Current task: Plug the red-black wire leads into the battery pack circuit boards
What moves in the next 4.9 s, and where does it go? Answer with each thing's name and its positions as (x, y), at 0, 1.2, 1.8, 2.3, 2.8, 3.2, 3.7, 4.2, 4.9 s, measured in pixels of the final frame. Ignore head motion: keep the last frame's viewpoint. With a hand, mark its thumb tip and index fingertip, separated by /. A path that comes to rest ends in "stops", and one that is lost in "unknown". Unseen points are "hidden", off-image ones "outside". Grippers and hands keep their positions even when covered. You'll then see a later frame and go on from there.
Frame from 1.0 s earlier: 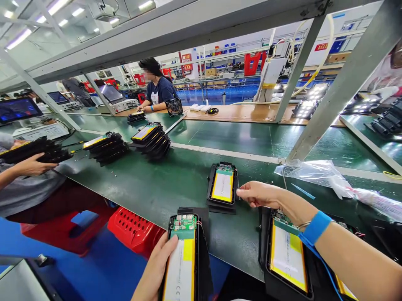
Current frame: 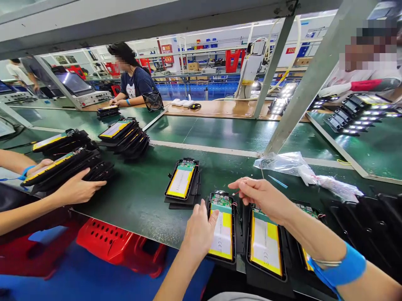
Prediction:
short red-black wire lead: (237, 193) (219, 207) (228, 201) (223, 203) stops
left hand: (217, 210)/(210, 203) (213, 213)/(216, 223) (205, 215)/(209, 212) (207, 226)/(210, 221) stops
right hand: (238, 182)/(230, 188) (222, 211)/(213, 197) (228, 200)/(231, 207) (225, 203)/(228, 210) stops

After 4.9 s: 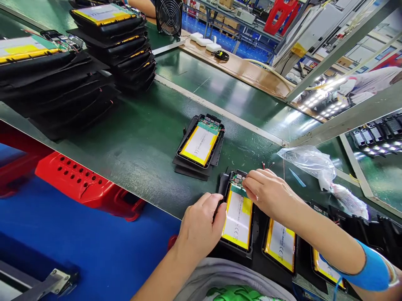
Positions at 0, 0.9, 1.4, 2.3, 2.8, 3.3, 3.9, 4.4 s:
short red-black wire lead: (244, 182) (252, 188) (241, 186) (239, 184) (239, 185) (257, 190) stops
left hand: (223, 206)/(225, 200) (240, 188)/(239, 190) (239, 183)/(236, 186) (240, 181)/(236, 187) (240, 182)/(237, 187) (237, 165)/(225, 162) (212, 158)/(198, 119) (209, 159)/(197, 120)
right hand: (247, 183)/(250, 194) (258, 192)/(252, 186) (255, 202)/(245, 202) (256, 205)/(247, 204) (250, 205)/(244, 202) (271, 215)/(259, 211) (207, 241)/(214, 218) (208, 245)/(215, 221)

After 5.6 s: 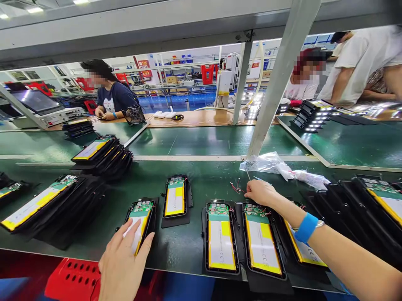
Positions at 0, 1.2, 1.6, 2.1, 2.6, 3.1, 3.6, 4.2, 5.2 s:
black-cased yellow battery pack with circuit board: (138, 225) (132, 240) stops
short red-black wire lead: (243, 193) (236, 183) (201, 211) (181, 230) (172, 204) (173, 186) (171, 187) (172, 185) (174, 185)
left hand: (147, 233)/(139, 222) (208, 212)/(213, 208) (206, 214)/(207, 213) (187, 228)/(191, 227) (172, 229)/(175, 219) (171, 223)/(173, 213) (171, 224)/(174, 214) (169, 222)/(173, 214) (177, 183)/(174, 185)
right hand: (248, 195)/(250, 196) (245, 180)/(242, 184) (202, 207)/(208, 208) (189, 227)/(191, 230) (178, 200)/(184, 202) (178, 184)/(179, 186) (176, 185)/(178, 187) (177, 184)/(178, 187) (181, 190)/(178, 191)

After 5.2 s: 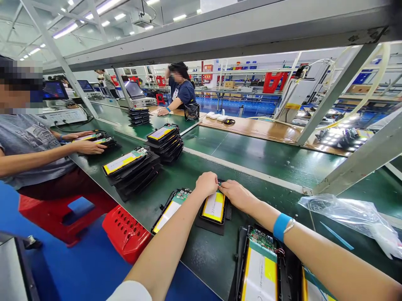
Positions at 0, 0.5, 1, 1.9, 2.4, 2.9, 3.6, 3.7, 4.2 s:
short red-black wire lead: (219, 185) (232, 188) (232, 188) hidden hidden hidden hidden hidden hidden
short red-black wire lead: hidden (283, 216) (285, 217) (222, 226) (194, 217) (184, 202) (179, 202) (180, 201) (183, 200)
left hand: (220, 184)/(216, 185) (210, 178)/(210, 182) (231, 218)/(230, 223) (225, 227)/(227, 237) (163, 215)/(168, 214) (167, 224)/(164, 231) (170, 205)/(171, 208) (174, 203)/(175, 205) (181, 203)/(179, 202)
right hand: (222, 192)/(218, 192) (275, 205)/(275, 204) (269, 205)/(278, 210) (223, 231)/(229, 231) (194, 218)/(199, 222) (185, 200)/(186, 204) stops

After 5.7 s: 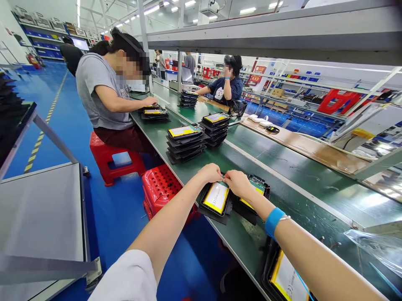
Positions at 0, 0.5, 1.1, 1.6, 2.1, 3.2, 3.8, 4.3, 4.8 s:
left hand: (223, 178)/(219, 178) (223, 179)/(219, 179) (223, 180)/(224, 181) (227, 173)/(224, 174) (222, 170)/(217, 171) (211, 171)/(210, 174) (221, 179)/(219, 179) stops

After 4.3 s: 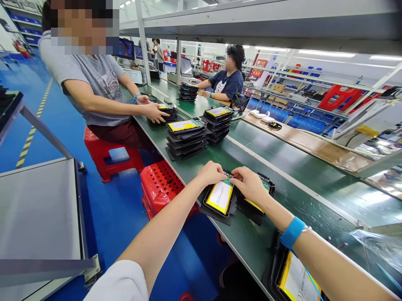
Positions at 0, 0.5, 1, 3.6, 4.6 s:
left hand: (226, 177)/(221, 177) (225, 177)/(222, 177) (226, 177)/(224, 177) (249, 162)/(245, 162) outside
right hand: (232, 179)/(230, 178) (230, 184)/(224, 182) (230, 183)/(223, 183) outside outside

